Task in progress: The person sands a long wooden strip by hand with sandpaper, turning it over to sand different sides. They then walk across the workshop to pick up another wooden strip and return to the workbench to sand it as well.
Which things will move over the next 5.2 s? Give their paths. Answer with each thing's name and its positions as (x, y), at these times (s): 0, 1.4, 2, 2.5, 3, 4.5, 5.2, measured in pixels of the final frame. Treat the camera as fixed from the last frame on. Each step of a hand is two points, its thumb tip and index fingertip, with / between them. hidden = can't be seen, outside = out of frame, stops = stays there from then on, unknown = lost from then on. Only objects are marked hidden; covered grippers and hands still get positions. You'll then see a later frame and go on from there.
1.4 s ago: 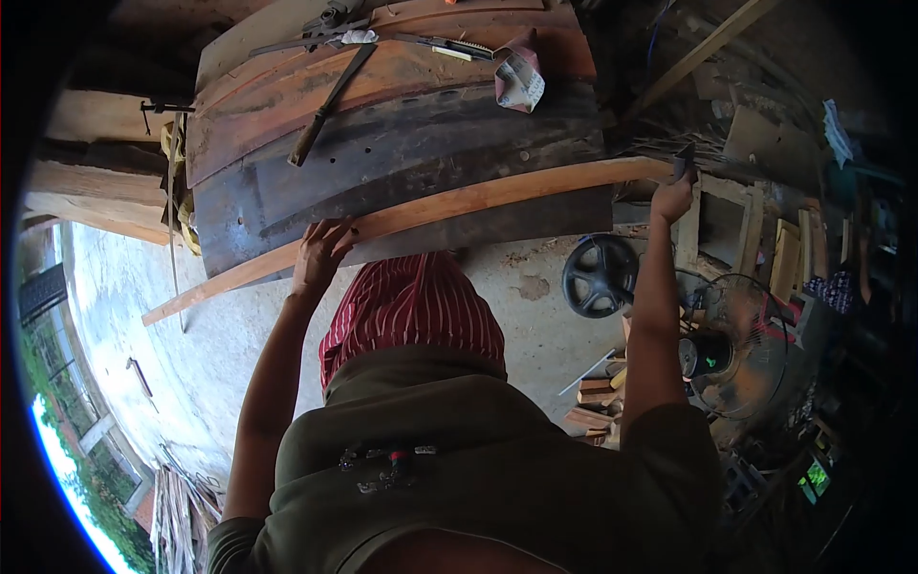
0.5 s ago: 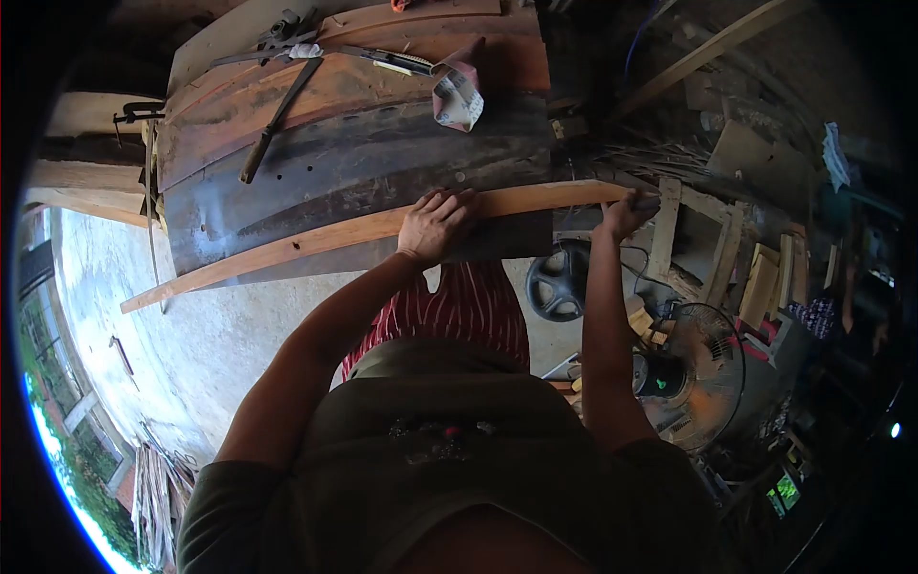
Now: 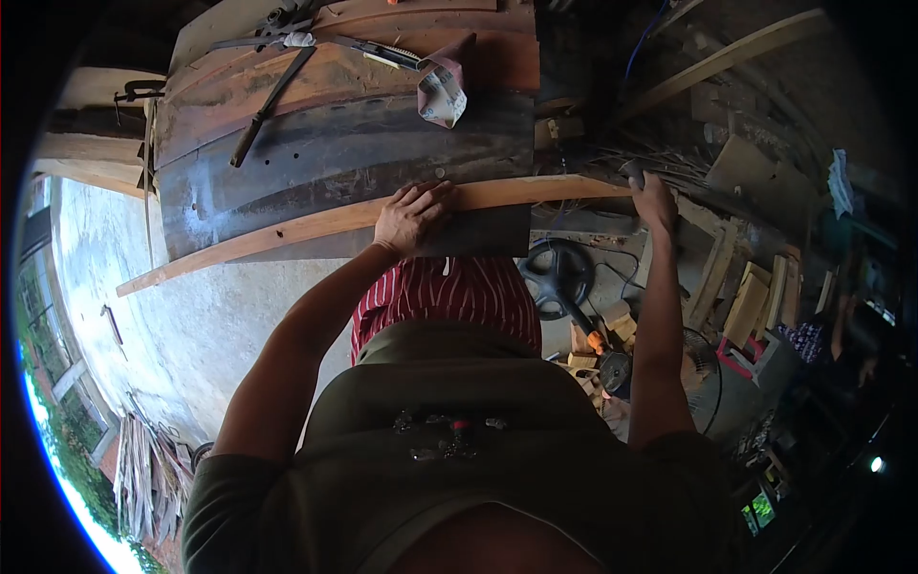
long notched wooden strip: (356, 217) (338, 205) (326, 209) (315, 214) (322, 211) (325, 211) (345, 220)
folded black sandpaper: (634, 175) (540, 195) (437, 195) (353, 207) (366, 197) (508, 166) (429, 201)
left hand: (444, 220)/(455, 193) (403, 203)/(396, 168) (254, 212)/(246, 187) (302, 226)/(292, 199) (305, 226)/(293, 201) (276, 235)/(271, 229) (280, 251)/(276, 235)
right hand: (630, 175)/(638, 174) (541, 206)/(551, 174) (442, 214)/(450, 180) (366, 227)/(368, 190) (384, 219)/(378, 182) (507, 184)/(508, 153) (446, 217)/(454, 184)

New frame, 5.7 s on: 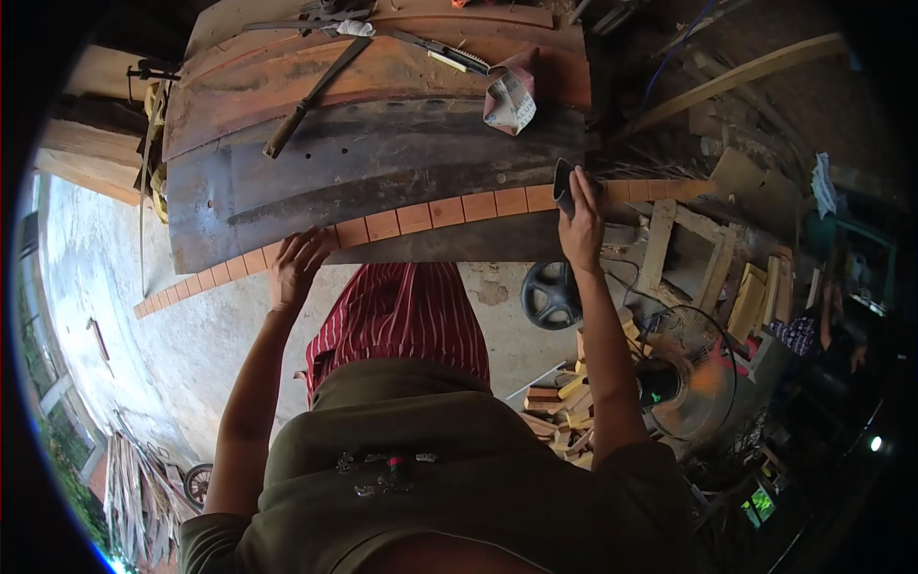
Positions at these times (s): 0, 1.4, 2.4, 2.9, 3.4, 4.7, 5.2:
long notched wooden strip: (423, 217) (267, 258) (242, 272) (193, 289) (178, 286) (177, 283) (176, 272)
folded black sandpaper: (564, 185) (306, 253) (218, 278) (173, 297) (183, 281) (154, 300) (137, 298)
left hand: (323, 254)/(323, 234) (197, 320)/(197, 310) (136, 319)/(148, 317) (133, 302)/(143, 297) (138, 289)/(147, 285) (143, 297)/(135, 277) (140, 291)/(140, 281)
right hand: (570, 201)/(586, 170) (317, 266)/(300, 240) (229, 281)/(215, 264) (186, 306)/(168, 287) (191, 292)/(177, 272) (167, 308)/(150, 286) (150, 302)/(135, 284)

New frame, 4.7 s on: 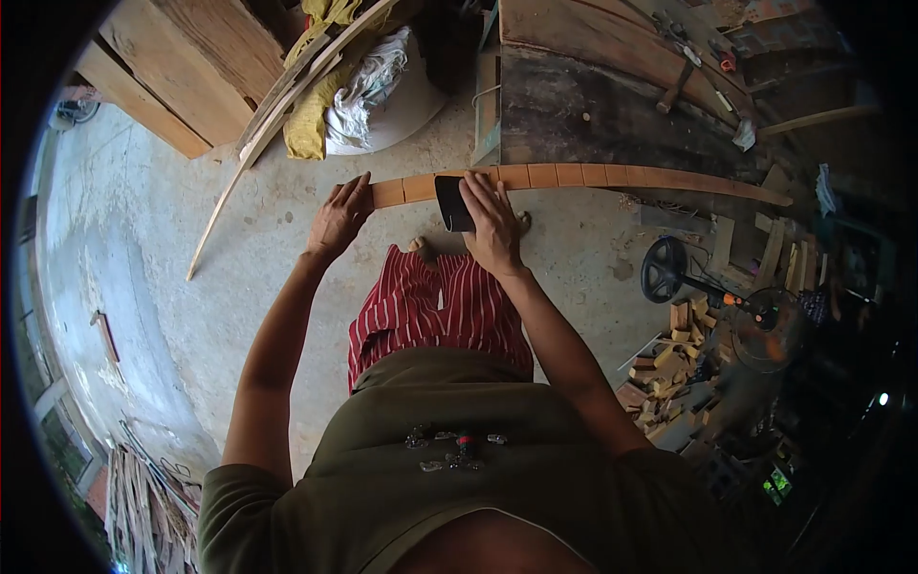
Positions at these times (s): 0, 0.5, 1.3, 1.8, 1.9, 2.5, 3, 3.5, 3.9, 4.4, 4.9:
folded black sandpaper: (455, 202) (411, 194) (486, 175) (420, 211) (400, 236) (382, 237) (439, 205) (630, 174) (612, 170) stops
left hand: (367, 210)/(367, 171) (371, 198)/(368, 183) (364, 198)/(361, 183) (357, 187)/(374, 207) (356, 188)/(373, 209) (361, 190)/(379, 195) (364, 184)/(383, 199) (430, 205)/(436, 164) (358, 209)/(378, 187) (424, 185)/(445, 164) (401, 177)/(425, 150)
right hand: (478, 219)/(480, 175) (441, 204)/(435, 166) (507, 189)/(502, 153) (449, 217)/(442, 181) (431, 231)/(415, 200) (420, 224)/(404, 193) (471, 209)/(472, 177) (620, 197)/(643, 172) (618, 188)/(625, 156) (625, 185)/(631, 156) (633, 186)/(639, 156)

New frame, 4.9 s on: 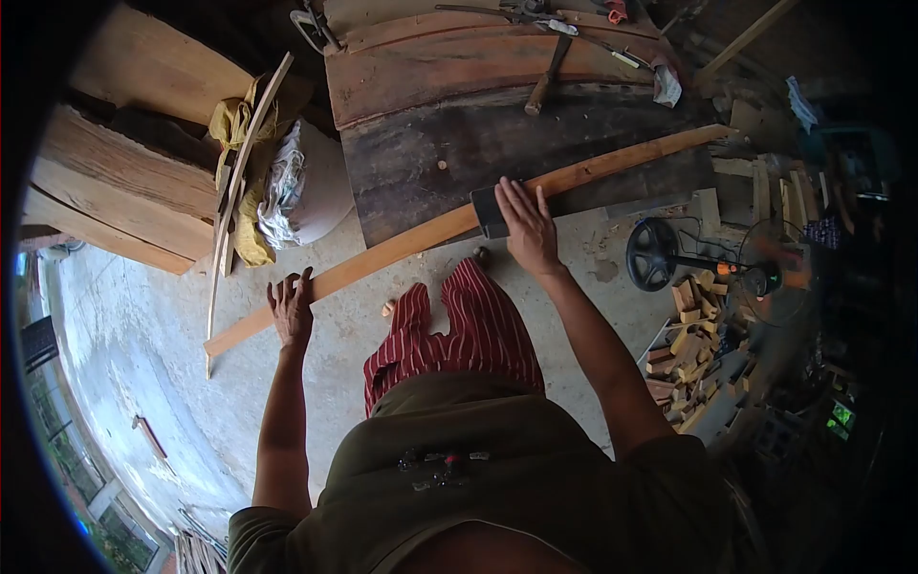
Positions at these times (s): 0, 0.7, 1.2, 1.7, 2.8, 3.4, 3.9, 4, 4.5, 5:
long notched wooden strip: (466, 218) (425, 227) (436, 222) (475, 204) (579, 162) (621, 147) (600, 156) (605, 154) (560, 156) (574, 183)
folded black sandpaper: (489, 211) (535, 174) (516, 185) (591, 153) (678, 120) (714, 115) (735, 117) (741, 130) (671, 169) (694, 166)
left hand: (296, 292)/(305, 264) (302, 309)/(310, 285) (305, 304)/(308, 276) (449, 226)/(448, 209) (565, 175)/(565, 160) (596, 160)/(595, 150) (599, 160)/(597, 149) (598, 160)/(596, 150) (609, 159)/(582, 151) (628, 183)/(595, 165)
right hand: (516, 218)/(506, 185) (535, 201)/(541, 159) (522, 207)/(522, 172) (594, 174)/(599, 140) (677, 140)/(684, 111) (714, 132)/(721, 110) (733, 124)/(737, 114) (735, 132)/(741, 123) (676, 178)/(672, 147) (690, 151)/(669, 101)

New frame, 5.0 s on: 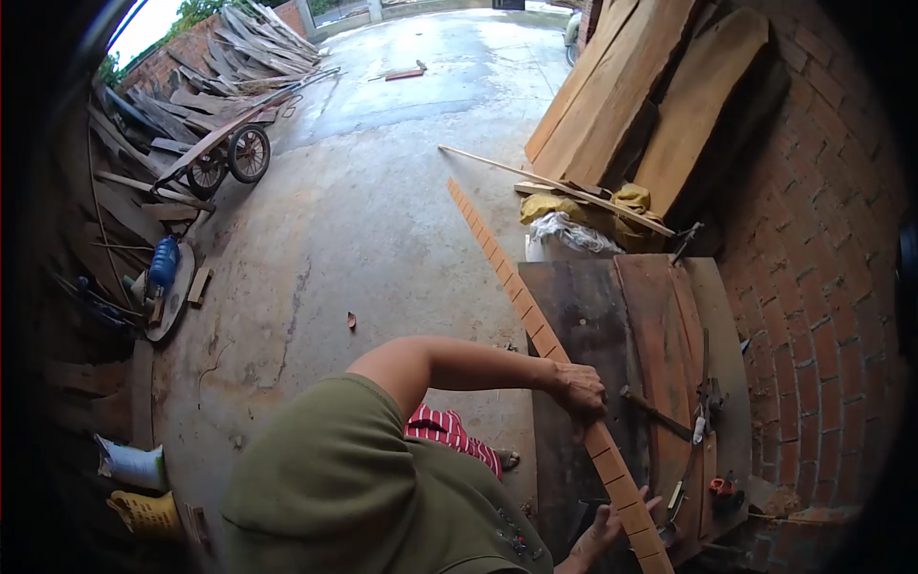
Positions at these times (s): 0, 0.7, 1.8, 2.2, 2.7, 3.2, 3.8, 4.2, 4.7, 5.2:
long notched wooden strip: (574, 387) (397, 292) (230, 320) (194, 338) (158, 366) (146, 409) (131, 460) (136, 503) (144, 538) (134, 549)
left hand: (572, 440)/(587, 412) (310, 319)/(303, 308) (179, 330)/(173, 332) (143, 352)/(139, 354) (115, 376)/(114, 380) (104, 420)/(104, 425) (96, 474)/(95, 477) (102, 510)/(102, 513) unknown
right hand: (606, 502)/(649, 491) (261, 266)/(265, 268) (126, 271)/(132, 274) (99, 304)/(104, 306) (78, 338)/(83, 339) (71, 390)/(75, 391) (66, 443)/(70, 444) unknown

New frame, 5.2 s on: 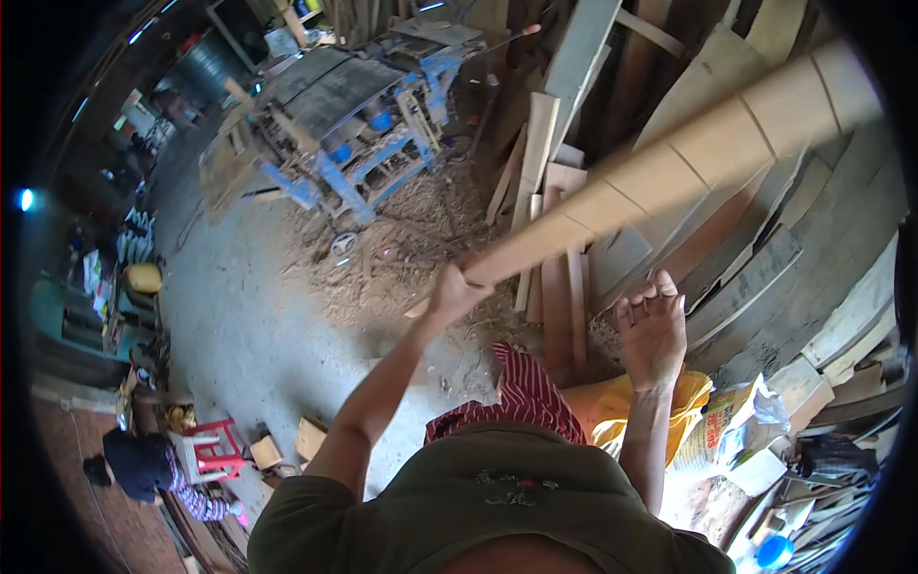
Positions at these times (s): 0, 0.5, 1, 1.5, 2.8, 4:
long notched wooden strip: (581, 220) (425, 99) (559, 82) (596, 116) (596, 116) hidden
left hand: (490, 282)/(486, 267) (462, 108)/(455, 111) (540, 82)/(535, 87) (581, 104)/(572, 78) (610, 446)/(627, 446) outside
right hand: (683, 301)/(661, 276) (660, 183)/(647, 174) (634, 146)/(627, 143) (625, 175)/(619, 175) (359, 507)/(364, 488) outside

